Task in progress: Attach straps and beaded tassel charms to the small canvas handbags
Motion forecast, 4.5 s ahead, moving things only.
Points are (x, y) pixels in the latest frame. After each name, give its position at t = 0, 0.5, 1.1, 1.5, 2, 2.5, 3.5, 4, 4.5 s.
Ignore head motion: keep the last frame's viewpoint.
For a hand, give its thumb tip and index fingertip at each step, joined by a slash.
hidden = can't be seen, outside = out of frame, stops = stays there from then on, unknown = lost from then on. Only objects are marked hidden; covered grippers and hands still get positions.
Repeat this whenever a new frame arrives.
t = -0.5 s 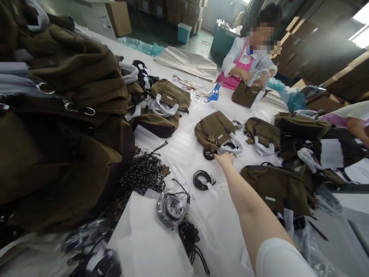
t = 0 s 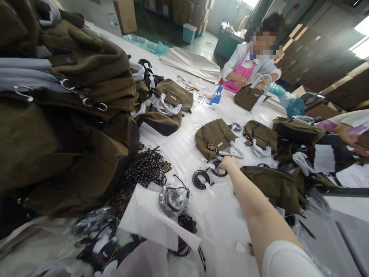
small olive handbag with beaded charm: (216, 139) (216, 149) (208, 190) (208, 224) (228, 203) (213, 185) stops
coiled black strap: (219, 168) (235, 165) (240, 213) (196, 264) (179, 274) stops
white wrapping paper sheet: (151, 218) (151, 218) (151, 218) (151, 218) (151, 218) (136, 246) (248, 210) outside hidden
translucent wrapping paper sheet: (144, 263) (144, 263) (144, 263) (144, 263) (144, 263) (144, 263) (144, 263) (162, 269) (291, 235)
right hand: (221, 166)/(222, 160) (238, 166)/(234, 153) (244, 220)/(242, 207) (217, 258)/(212, 264) (219, 212)/(222, 196) (127, 232)/(115, 228) (227, 224)/(232, 206) (164, 262)/(169, 256) (270, 265)/(310, 261)

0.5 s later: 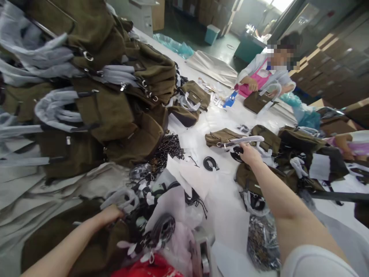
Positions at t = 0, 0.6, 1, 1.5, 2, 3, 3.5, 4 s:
olive canvas handbag with wrapped handles: hidden (81, 248) (69, 250) (64, 247) (63, 251) (60, 250) (77, 242) (59, 254)
small olive handbag with beaded charm: (225, 139) (216, 163) (215, 179) (228, 177) (218, 168) stops
coiled black strap: (238, 154) (236, 180) (204, 201) (193, 206) stops
white wrapping paper sheet: (189, 177) (189, 177) (189, 177) (189, 177) (167, 187) (242, 174) (276, 206) hidden
translucent wrapping paper sheet: (169, 209) (169, 209) (169, 209) (169, 209) (169, 209) (169, 209) (180, 206) (269, 199)
right hand: (240, 154)/(238, 145) (238, 184)/(238, 178) (218, 196)/(214, 202) (223, 173)/(226, 166) (161, 179)/(153, 177) (226, 184)/(231, 175) (187, 193)/(189, 192) (250, 207)/(275, 208)

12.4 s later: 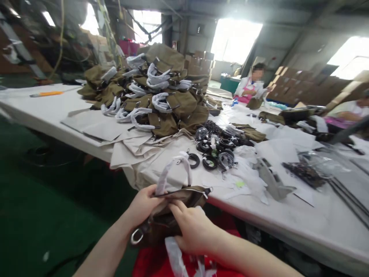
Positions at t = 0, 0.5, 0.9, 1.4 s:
olive canvas handbag with wrapped handles: (170, 214) (177, 220) (186, 233) (190, 210)
left hand: (170, 198)/(169, 197) (179, 204)/(176, 196) (169, 208)/(175, 208) (183, 189)/(181, 188)
right hand: (178, 239)/(170, 211) (190, 230)/(175, 215) (195, 267)/(186, 258) (242, 184)/(241, 183)

